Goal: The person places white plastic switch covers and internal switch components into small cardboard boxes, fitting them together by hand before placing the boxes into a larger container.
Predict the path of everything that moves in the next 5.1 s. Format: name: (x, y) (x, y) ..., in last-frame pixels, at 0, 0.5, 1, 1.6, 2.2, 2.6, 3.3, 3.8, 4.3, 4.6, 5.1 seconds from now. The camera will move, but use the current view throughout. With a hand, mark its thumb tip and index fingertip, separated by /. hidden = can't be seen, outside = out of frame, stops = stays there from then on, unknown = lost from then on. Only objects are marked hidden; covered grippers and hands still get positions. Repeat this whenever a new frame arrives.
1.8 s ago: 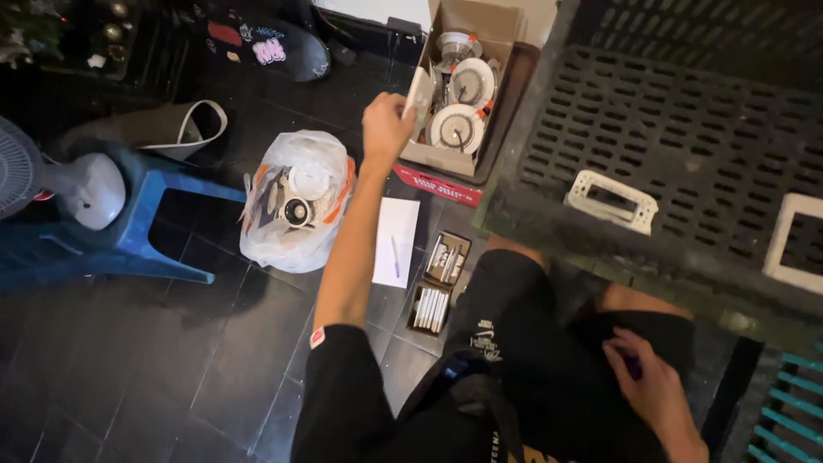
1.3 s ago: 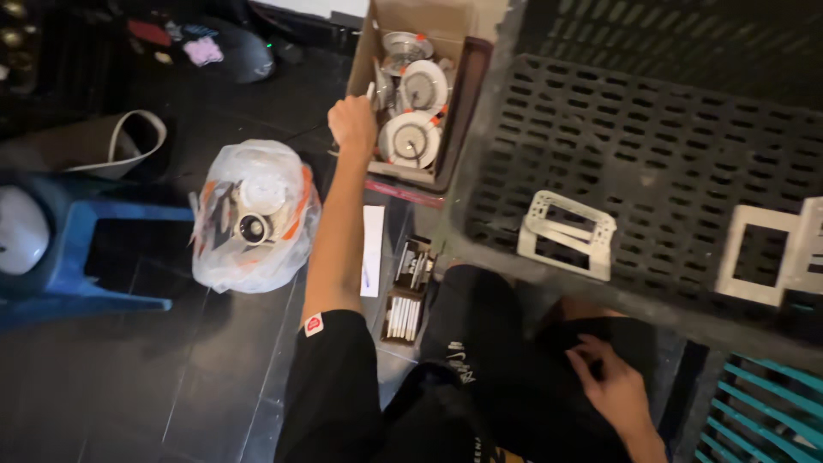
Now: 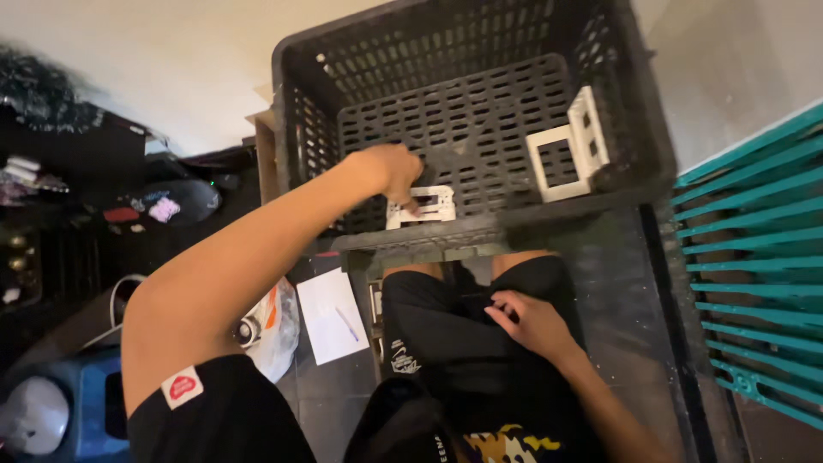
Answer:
white perforated switch mounting frame: (426, 201) (423, 177) (350, 187) (429, 363) (432, 348) (416, 351) (410, 361) (427, 345) (432, 342) (427, 348) (428, 341)
left hand: (422, 211)/(413, 182) (410, 214)/(407, 171) (365, 220)/(330, 159) (395, 364)/(400, 342) (399, 355)/(408, 333) (388, 357)/(392, 345) (380, 382)/(381, 390) (395, 356)/(379, 336) (396, 345)/(388, 327) (439, 378)/(395, 313) (432, 362)/(406, 315)
right hand: (491, 313)/(495, 299) (491, 310)/(495, 298) (492, 313)/(495, 302) (448, 371)/(445, 360) (461, 335)/(455, 319) (455, 328)/(448, 303) (463, 345)/(466, 363) (471, 321)/(469, 310) (461, 329)/(460, 294) (457, 326)/(453, 303) (458, 323)/(454, 303)

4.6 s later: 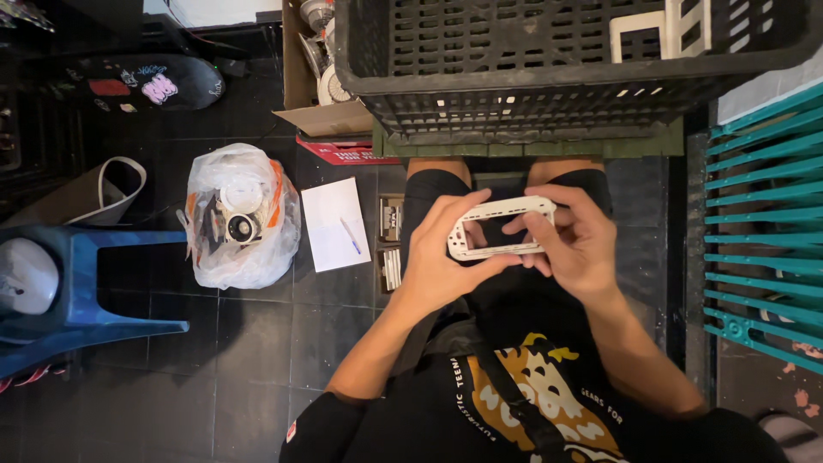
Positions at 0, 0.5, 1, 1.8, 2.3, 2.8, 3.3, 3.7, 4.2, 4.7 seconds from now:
white perforated switch mounting frame: (503, 229) (498, 227) (493, 228) (490, 238) (493, 225) (500, 220) (502, 220) (502, 216) (465, 257) (418, 249)
left hand: (515, 258)/(478, 184) (501, 247)/(479, 195) (455, 238)/(464, 206) (479, 243)/(492, 224) (467, 216)/(478, 200) (456, 208)/(480, 194) (493, 241)/(483, 191) (456, 207)/(481, 190) (468, 255)/(470, 236) (399, 254)/(407, 241)
right hand: (533, 214)/(531, 191) (531, 213)/(529, 193) (531, 214)/(527, 194) (528, 202)/(522, 198) (536, 199)/(532, 184) (537, 206)/(532, 179) (548, 190)/(537, 181) (535, 206)/(533, 179) (497, 237)/(494, 234) (449, 235)/(445, 223)

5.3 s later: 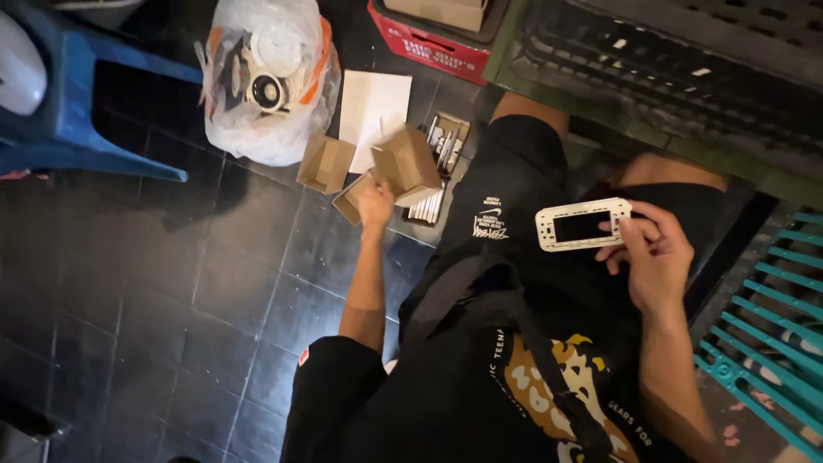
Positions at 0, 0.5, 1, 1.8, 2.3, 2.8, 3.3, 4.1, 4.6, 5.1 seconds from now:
white perforated switch mounting frame: (584, 225) (665, 270) (584, 249) (521, 224) (571, 247) stops
small open cardboard box: (406, 165) (528, 229) (564, 241) (569, 237) (583, 239) (605, 248) (606, 249) (603, 254) (610, 256) (676, 332)
white cover plate with two square holes: outside outside outside outside outside outside outside outside (814, 124) (647, 211)
left hand: (385, 185)/(387, 190) (484, 190)/(505, 176) (531, 204)/(544, 207) (517, 214)/(544, 202) (533, 205)/(555, 196) (554, 213)/(578, 208) (564, 212)/(579, 208) (550, 218)/(580, 208) (564, 205)/(581, 192) (639, 232)/(661, 174)
right hand: (625, 223)/(628, 206) (731, 271)/(772, 236) (603, 261)/(613, 238) (550, 243)/(549, 232) (799, 269)/(790, 228) outside outside outside unknown

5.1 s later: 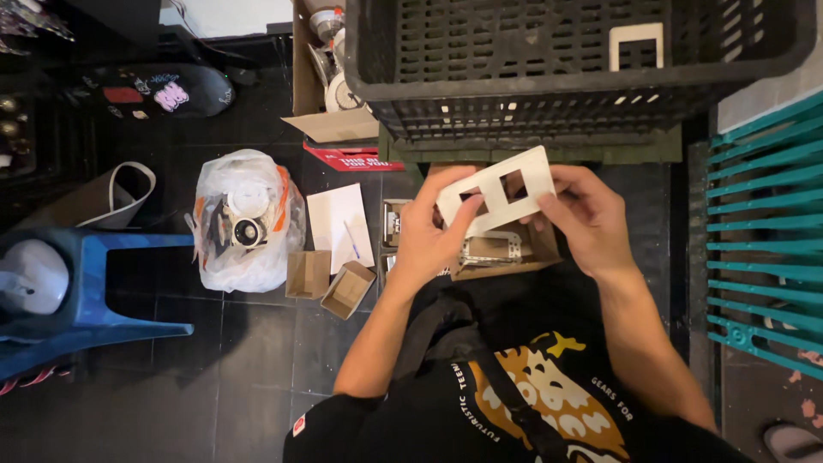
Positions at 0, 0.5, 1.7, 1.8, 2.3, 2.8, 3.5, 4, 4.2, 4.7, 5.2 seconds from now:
small open cardboard box: (504, 251) (504, 251) (504, 251) (504, 251) (504, 251) (504, 251) (495, 235) (495, 241) (498, 248) (504, 246) (507, 255)
white cover plate with two square holes: (496, 193) (502, 208) (511, 220) (516, 209) (517, 213) (511, 207) (484, 253) (480, 259) (483, 262) (484, 255) (499, 261)
left hand: (481, 204)/(467, 161) (479, 213)/(466, 175) (475, 213)/(489, 202) (478, 211)/(490, 205) (479, 222)/(480, 196) (484, 222)/(477, 192) (458, 235)/(464, 210) (459, 238)/(465, 214) (456, 240)/(465, 217) (452, 237)/(460, 213) (318, 126)/(328, 125)
right hand: (543, 193)/(543, 169) (526, 211)/(531, 179) (521, 206)/(522, 190) (531, 201)/(527, 181) (530, 245)/(541, 180) (525, 211)/(522, 183) (492, 239)/(488, 226) (480, 257)/(482, 242) (483, 261)/(481, 241) (485, 260)/(485, 239) (563, 205)/(560, 201)

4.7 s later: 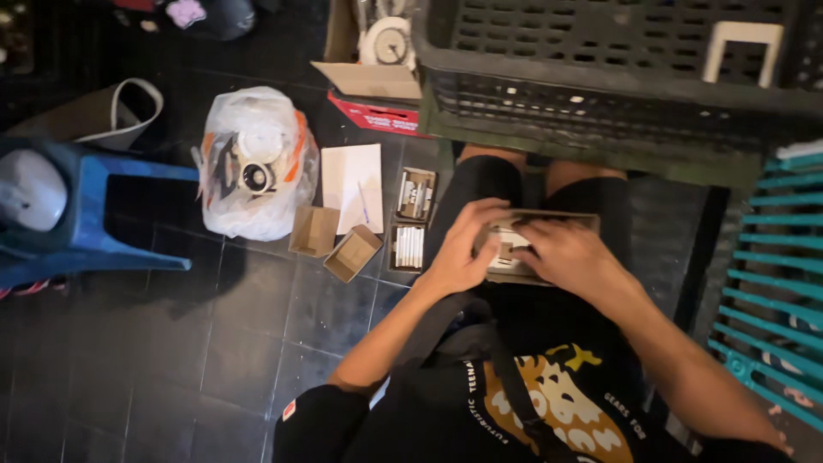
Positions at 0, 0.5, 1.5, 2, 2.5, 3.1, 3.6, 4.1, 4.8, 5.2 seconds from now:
white switch panel with black rear components: hidden hidden hidden (354, 42) (346, 62) (555, 246) (539, 241) (511, 250) (517, 243) (498, 244)
small open cardboard box: (540, 246) (539, 254) (549, 258) (543, 258) (536, 249) (546, 285) (540, 264) (536, 255) stops
left hand: (492, 231)/(505, 206) (358, 76)/(369, 76) (358, 67)/(357, 66) (337, 37)/(345, 38) (329, 80)/(330, 64) (538, 265)/(523, 260) (497, 232)/(498, 218) (492, 241)/(497, 226) stops
right hand: (515, 255)/(519, 233) (614, 213)/(611, 208) (614, 217)/(591, 225) (610, 216)/(584, 218) (609, 214)/(581, 210) (587, 269)/(596, 219) (562, 237)/(563, 217) (531, 252)/(523, 231) (534, 268)/(527, 246) (514, 259)/(507, 252)

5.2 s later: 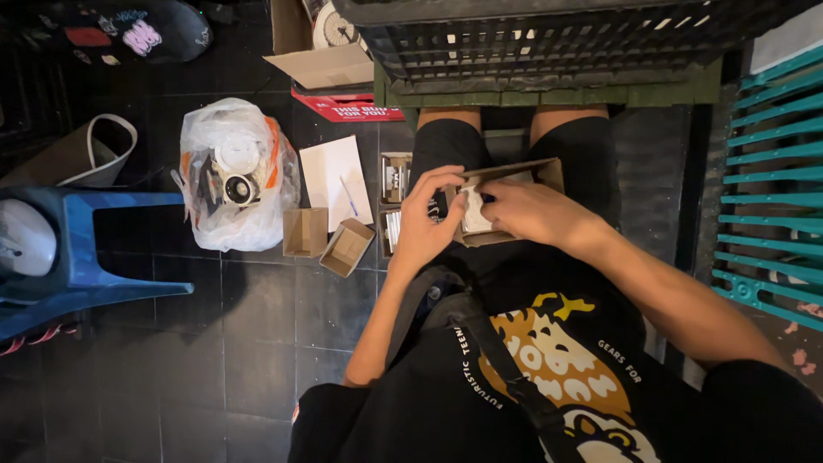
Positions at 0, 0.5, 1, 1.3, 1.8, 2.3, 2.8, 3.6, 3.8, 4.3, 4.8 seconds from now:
white switch panel with black rear components: (478, 208) (489, 208) (513, 206) stops
small open cardboard box: (508, 201) (508, 202) (519, 209) (521, 206) (522, 198) (519, 195) (516, 188) (519, 192) (530, 199) stops
white cover frame with wide opening: outside outside outside outside outside outside (674, 0) outside (692, 24) (552, 164) (543, 172)
left hand: (461, 194)/(463, 180) (462, 194)/(463, 181) (460, 191)/(465, 180) (483, 197)/(480, 162) (456, 184)/(482, 162) (458, 182)/(476, 159) (457, 179)/(477, 157) (436, 164)/(468, 151) (439, 142)/(451, 123) (508, 181)/(502, 131) (483, 166)/(498, 152)
right hand: (493, 217)/(486, 212) (502, 215)/(496, 206) (556, 187)/(563, 165) (564, 182)/(567, 162) (611, 143)/(611, 130) outside outside outside (764, 10)/outside (615, 126)/(604, 133) (601, 134)/(589, 135)

